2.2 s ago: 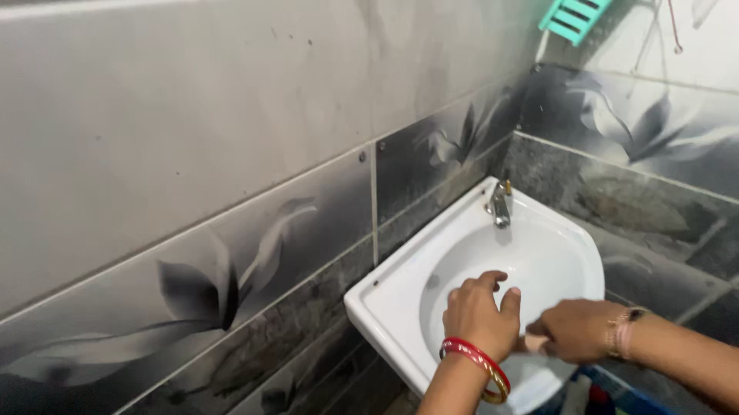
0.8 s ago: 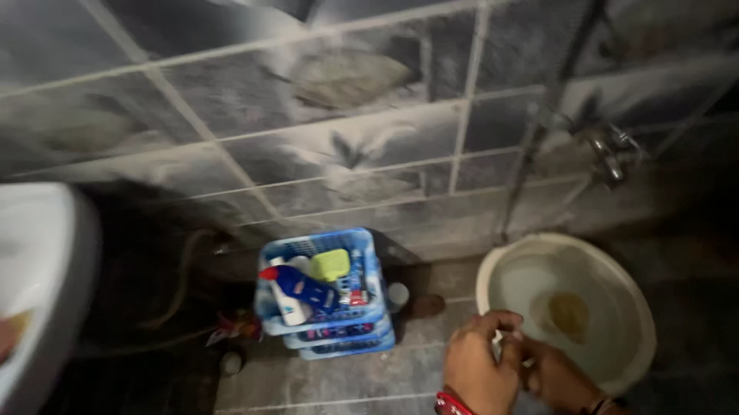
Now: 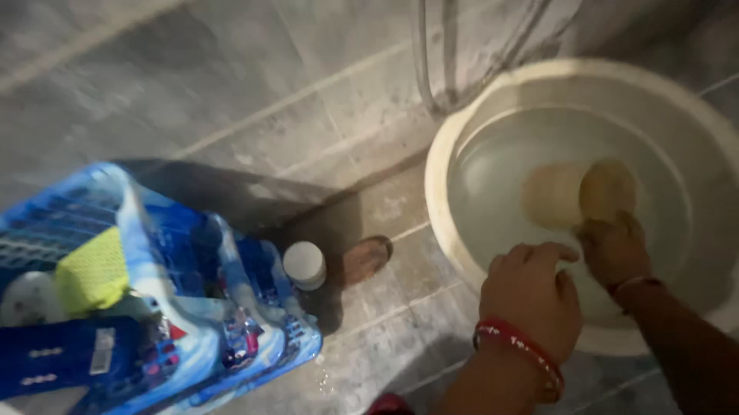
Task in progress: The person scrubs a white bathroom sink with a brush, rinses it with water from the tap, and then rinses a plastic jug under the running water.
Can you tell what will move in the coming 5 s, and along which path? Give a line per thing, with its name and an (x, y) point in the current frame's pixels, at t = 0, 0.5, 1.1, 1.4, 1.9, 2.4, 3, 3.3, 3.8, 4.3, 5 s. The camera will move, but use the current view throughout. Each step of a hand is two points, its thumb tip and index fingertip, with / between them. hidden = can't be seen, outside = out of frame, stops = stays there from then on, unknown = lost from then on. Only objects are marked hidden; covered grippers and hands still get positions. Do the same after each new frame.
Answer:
beige plastic jug: (580, 195) (555, 231) (481, 221) (345, 251) outside hidden hidden hidden hidden hidden hidden
left hand: (564, 278)/(572, 257) (561, 265)/(571, 249) (454, 283)/(451, 228) (349, 372)/(324, 297) unknown
right hand: (576, 241)/(589, 217) (573, 220)/(587, 212) (521, 262)/(508, 252) (395, 300)/(377, 278) unknown

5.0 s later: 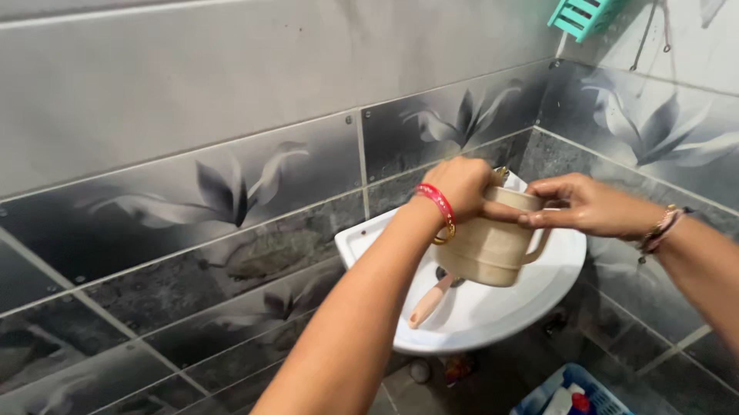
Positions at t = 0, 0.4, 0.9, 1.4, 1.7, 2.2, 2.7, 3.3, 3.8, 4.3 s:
beige plastic jug: (490, 236) (579, 203) (537, 160) (464, 179) (474, 236) (614, 273) (669, 230) (509, 324) (439, 205) (534, 213)
left hand: (519, 221)/(492, 194) (503, 194)/(492, 176) (478, 191)/(475, 177) (411, 214)/(413, 207) (410, 259)/(414, 254) (509, 291)/(512, 282) (573, 263)/(550, 241) (436, 231)/(435, 236) (388, 198)/(395, 209) (438, 205)/(436, 217)
right hand: (528, 226)/(517, 215) (557, 198)/(537, 183) (524, 158)/(499, 153) (459, 190)/(428, 193) (470, 243)/(436, 243) (607, 284)/(570, 286) (644, 214)/(605, 209) (496, 290)/(472, 279) (459, 171)/(455, 174) (556, 184)/(560, 185)

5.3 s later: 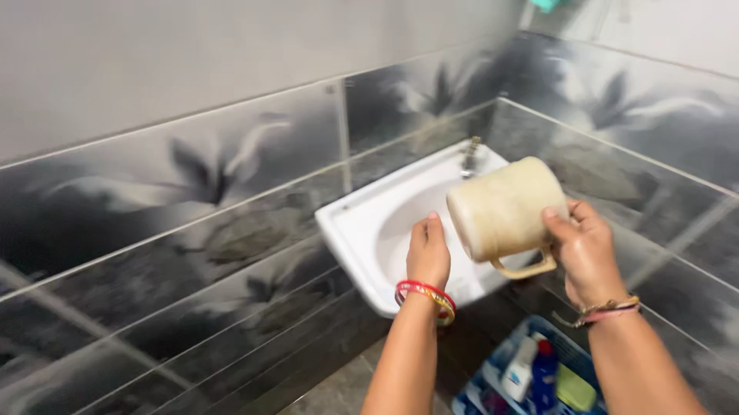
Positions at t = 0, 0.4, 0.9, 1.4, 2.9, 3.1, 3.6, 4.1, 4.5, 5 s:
beige plastic jug: (508, 212) (655, 366) outside outside outside outside (472, 323) (416, 212) (442, 159) (461, 143)
left hand: (433, 216)/(432, 221) (597, 298)/(583, 296) outside outside outside outside (500, 338)/(441, 303) (436, 204)/(389, 186) (465, 151)/(428, 131) (484, 132)/(449, 112)
right hand: (548, 211)/(543, 209) (691, 371)/(710, 359) outside outside outside outside (506, 309)/(494, 286) (423, 146)/(402, 152) (436, 144)/(424, 146) (454, 138)/(441, 139)

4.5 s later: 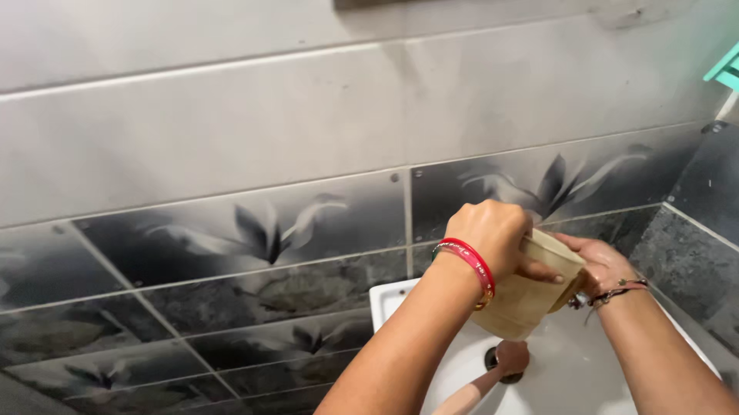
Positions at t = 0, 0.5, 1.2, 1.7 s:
beige plastic jug: (522, 286) (559, 271) (629, 256) (558, 278)
left hand: (555, 289)/(515, 241) (598, 269)/(556, 222) (685, 247)/(620, 201) (601, 256)/(537, 221)
right hand: (555, 236)/(537, 234) (585, 235)/(564, 231) (589, 225)/(572, 227) (552, 221)/(543, 230)

